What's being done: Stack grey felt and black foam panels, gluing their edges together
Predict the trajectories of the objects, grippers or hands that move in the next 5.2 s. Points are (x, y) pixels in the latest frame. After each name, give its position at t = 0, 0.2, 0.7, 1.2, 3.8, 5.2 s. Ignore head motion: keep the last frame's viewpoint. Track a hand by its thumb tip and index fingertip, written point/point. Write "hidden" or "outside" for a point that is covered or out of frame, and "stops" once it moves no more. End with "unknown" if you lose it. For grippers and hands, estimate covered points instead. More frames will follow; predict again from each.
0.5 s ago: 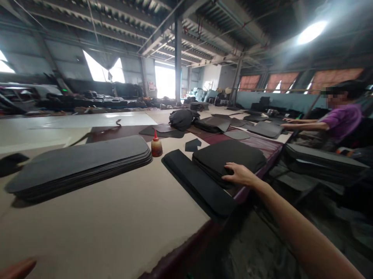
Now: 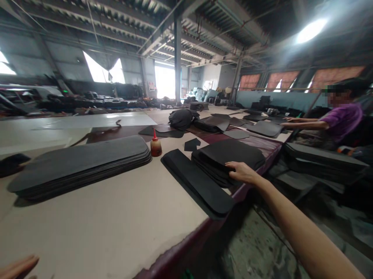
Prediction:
black foam panel: (230, 153) (231, 153) (168, 166) (113, 242) (93, 245) (93, 245)
glue bottle with red nozzle: (156, 146) (156, 146) (156, 146) (156, 146) (128, 173) outside
right hand: (231, 173)/(222, 169) (232, 168)/(226, 166) (158, 183)/(146, 178) (119, 248)/(118, 234) (123, 183)/(126, 168) outside/(11, 277)

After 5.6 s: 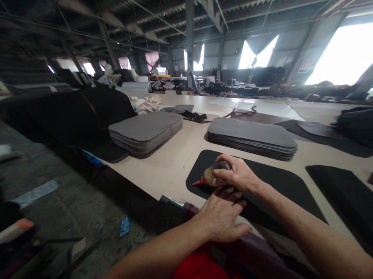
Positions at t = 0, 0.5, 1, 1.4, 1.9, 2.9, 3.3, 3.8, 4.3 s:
glue bottle with red nozzle: (214, 175) (214, 165) (218, 160) (223, 150) (228, 144) (324, 172) (348, 184) (359, 193) outside
left hand: (253, 229)/(247, 205) (254, 228)/(247, 205) (253, 227)/(247, 204) (253, 228)/(248, 203) (251, 228)/(247, 203) (243, 220)/(246, 202) (239, 207)/(244, 199) (242, 211)/(245, 193) unknown
right hand: (215, 170)/(216, 165) (215, 159)/(217, 157) (219, 154)/(221, 153) (222, 145)/(225, 144) (228, 139)/(231, 137) (326, 167)/(330, 165) (353, 178)/(360, 176) (364, 185)/outside outside

